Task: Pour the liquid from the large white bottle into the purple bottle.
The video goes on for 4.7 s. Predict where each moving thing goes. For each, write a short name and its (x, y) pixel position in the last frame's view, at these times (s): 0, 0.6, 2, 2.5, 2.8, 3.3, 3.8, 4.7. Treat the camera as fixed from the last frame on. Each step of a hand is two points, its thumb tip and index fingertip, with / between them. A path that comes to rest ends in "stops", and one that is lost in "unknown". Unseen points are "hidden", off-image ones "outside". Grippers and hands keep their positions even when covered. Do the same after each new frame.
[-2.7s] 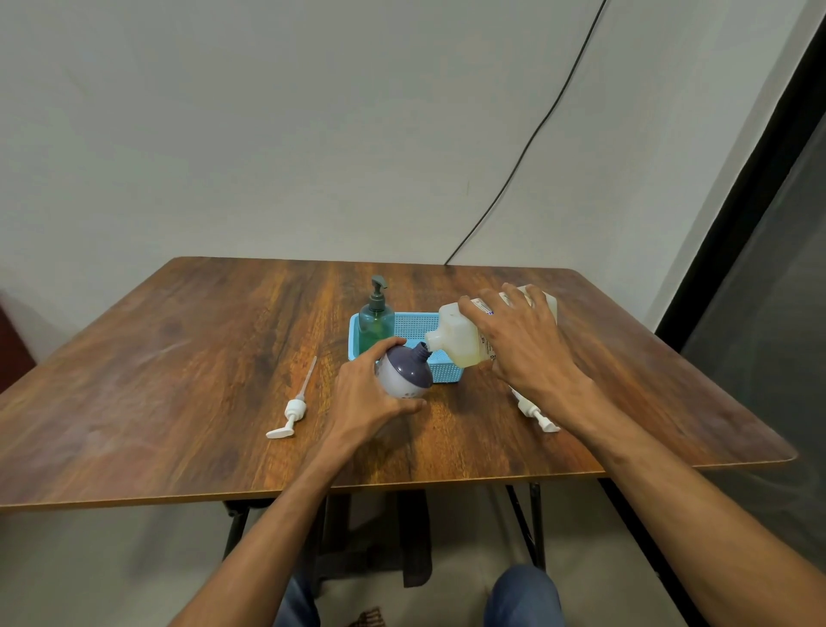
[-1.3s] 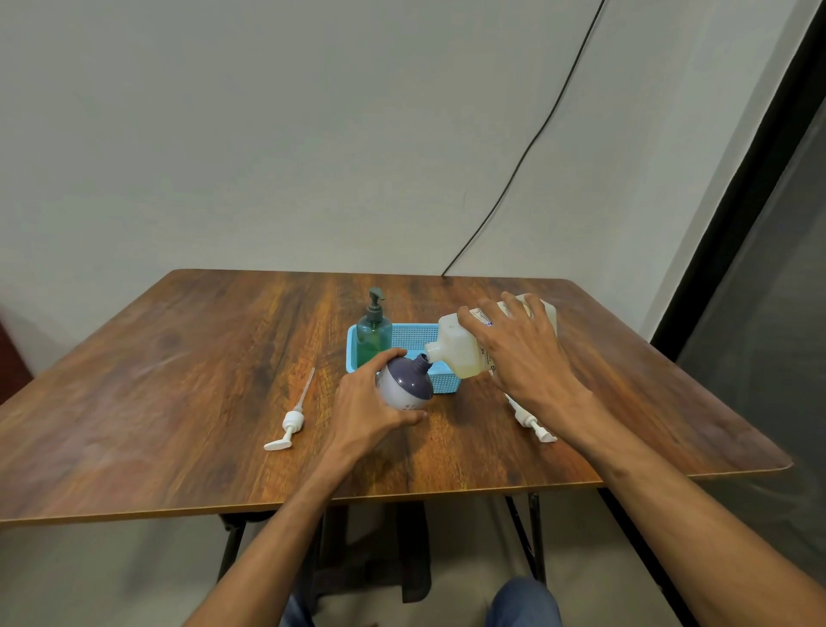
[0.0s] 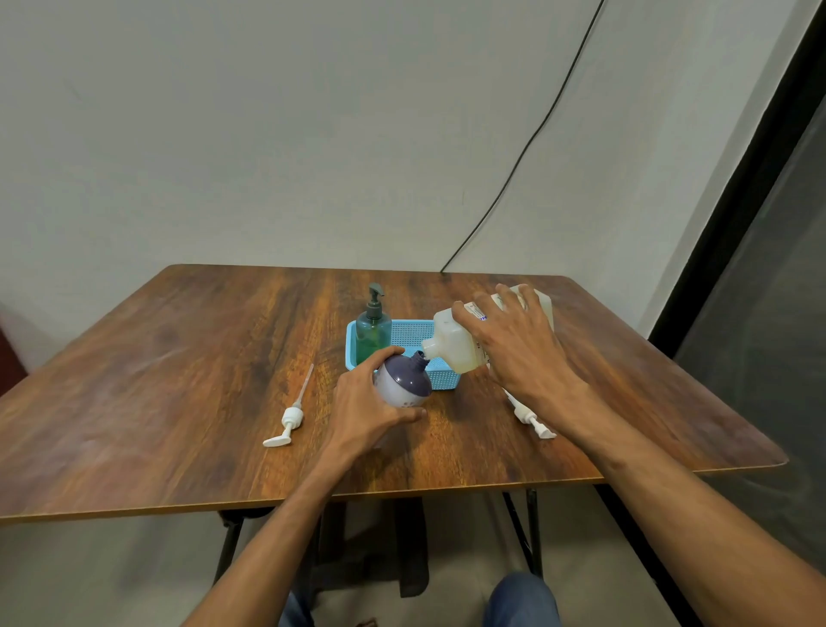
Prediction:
purple bottle: (401, 384) (401, 385) (403, 388) (402, 389) (402, 389) (405, 388) (402, 393) (388, 402)
large white bottle: (487, 331) (486, 329) (488, 326) (487, 326) (487, 326) (490, 335) (481, 358) (476, 391)
left hand: (430, 408)/(401, 355) (428, 407)/(397, 352) (431, 411)/(401, 353) (432, 412)/(402, 354) (430, 411)/(401, 354) (436, 409)/(403, 352) (435, 405)/(401, 351) (424, 415)/(384, 361)
right hand: (486, 356)/(463, 307) (490, 352)/(464, 308) (497, 343)/(465, 304) (495, 341)/(463, 303) (493, 348)/(462, 305) (500, 362)/(471, 314) (469, 392)/(479, 334) (444, 410)/(489, 363)

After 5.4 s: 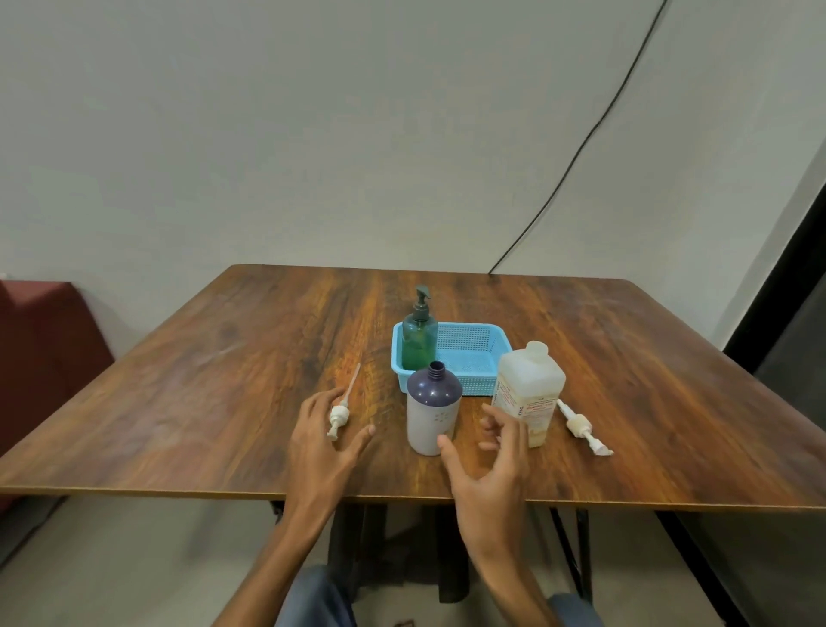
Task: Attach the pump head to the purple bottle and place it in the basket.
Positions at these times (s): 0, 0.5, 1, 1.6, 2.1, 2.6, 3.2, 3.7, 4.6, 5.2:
small white pump head: (338, 416) (333, 410) (310, 369) (373, 305) (422, 316) (438, 343) (437, 360) stops
left hand: (375, 428)/(348, 390) (347, 413)/(338, 400) (323, 376)/(316, 358) (391, 307)/(379, 299) (441, 315)/(415, 324) (457, 343)/(435, 346) (454, 366)/(434, 363) (440, 376)/(432, 345) (450, 368)/(432, 350) (441, 368)/(433, 350)
right hand: (440, 438)/(480, 407) (403, 423)/(453, 380) stops

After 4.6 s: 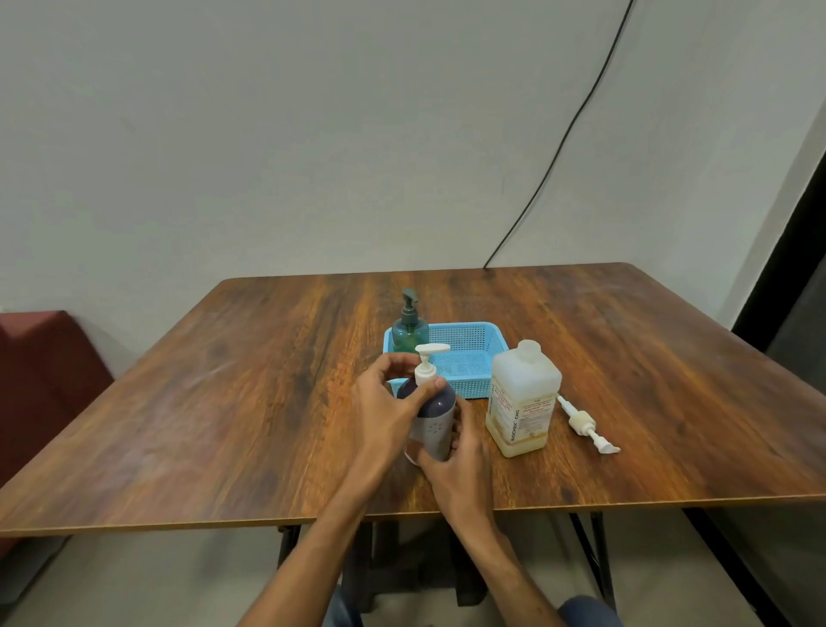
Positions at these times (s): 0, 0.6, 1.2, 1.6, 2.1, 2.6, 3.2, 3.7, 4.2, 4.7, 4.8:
purple bottle: (430, 419) (428, 419) (429, 418) (431, 419) (431, 419) (431, 421) (429, 419) (431, 419) (435, 410) (486, 283) (487, 285)
small white pump head: (425, 372) (425, 372) (424, 372) (426, 373) (426, 373) (427, 375) (426, 373) (426, 372) (438, 359) (495, 227) (497, 233)
left hand: (440, 377)/(420, 359) (430, 378)/(421, 358) (426, 376)/(426, 357) (437, 373)/(429, 361) (431, 376)/(426, 360) (435, 378)/(433, 358) (430, 376)/(424, 361) (429, 375)/(422, 356) (365, 351)/(375, 332) (391, 308)/(402, 302) (395, 306)/(405, 301)
right hand: (402, 439)/(447, 390) (402, 435)/(446, 389) (403, 440)/(443, 390) (404, 441)/(445, 389) (402, 438)/(445, 390) (406, 441)/(446, 391) (401, 438)/(445, 390) (399, 439)/(442, 388) (406, 414)/(445, 366) (471, 287)/(499, 244) (477, 290)/(500, 249)

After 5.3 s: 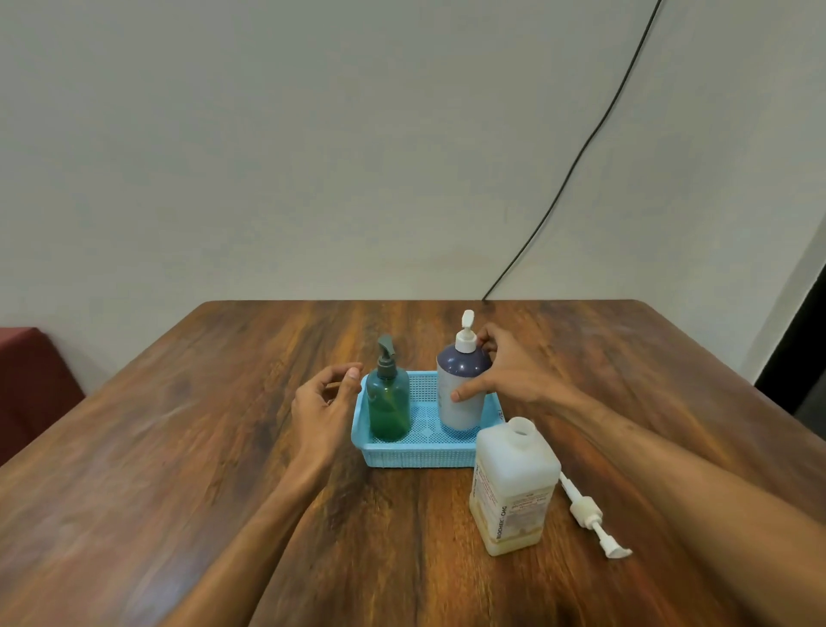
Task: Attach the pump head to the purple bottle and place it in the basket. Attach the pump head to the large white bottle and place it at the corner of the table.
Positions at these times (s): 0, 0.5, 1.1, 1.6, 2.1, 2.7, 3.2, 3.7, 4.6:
purple bottle: (462, 388) (454, 400) (452, 400) (450, 368) (445, 326) stops
small white pump head: (466, 340) (456, 359) (454, 359) (450, 328) (447, 293) stops
long white pump head with cream collar: (586, 512) (586, 512) (586, 512) (586, 512) (586, 512) (586, 512) (586, 512) (586, 512) (607, 492)
light blue plastic basket: (429, 420) (429, 420) (422, 420) (427, 387) (425, 341) stops
green pump bottle: (388, 398) (388, 398) (388, 398) (387, 367) (394, 321) stops
left hand: (354, 370)/(362, 364) (353, 381)/(361, 373) (366, 410)/(356, 393) (363, 390)/(364, 385) (376, 336)/(378, 332) (378, 333)/(379, 332) (381, 330)/(370, 313) (432, 418)/(426, 383) (536, 500)/(489, 417)
right hand: (454, 396)/(471, 350) (444, 414)/(459, 363) (481, 422)/(490, 407) (485, 388)/(485, 377) (473, 342)/(474, 333) (471, 338)/(473, 331) (485, 322)/(492, 308) (572, 412)/(560, 390) (597, 497)/(607, 493)

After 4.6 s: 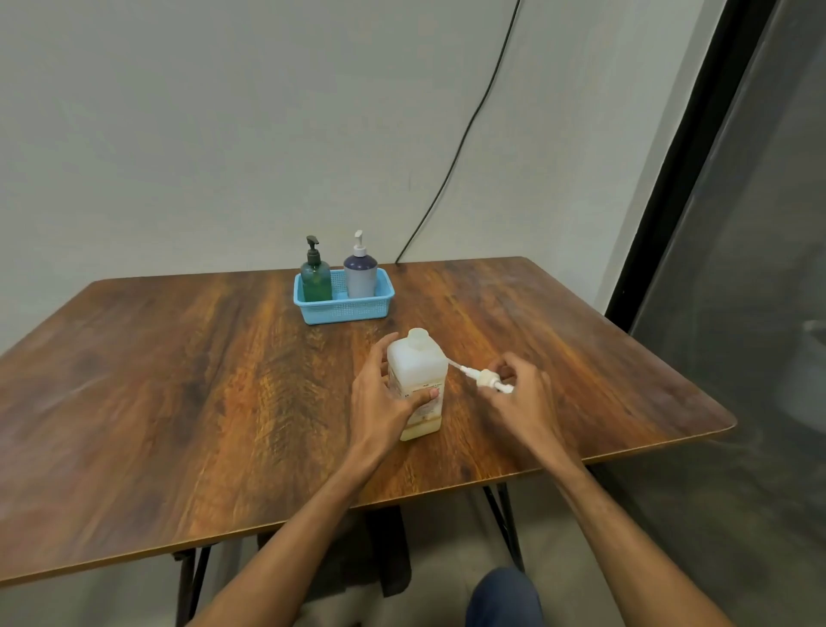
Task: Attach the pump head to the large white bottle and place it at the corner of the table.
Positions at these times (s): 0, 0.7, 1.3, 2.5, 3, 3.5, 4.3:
long white pump head with cream collar: (488, 379) (475, 248) (427, 264) (399, 326) stops
left hand: (437, 389)/(398, 334) (421, 384)/(381, 333) stops
right hand: (481, 384)/(487, 378) (472, 254)/(482, 244) (426, 276)/(433, 261) (397, 340)/(395, 327) (400, 343)/(397, 310) (393, 339)/(394, 322) (389, 342)/(397, 319)

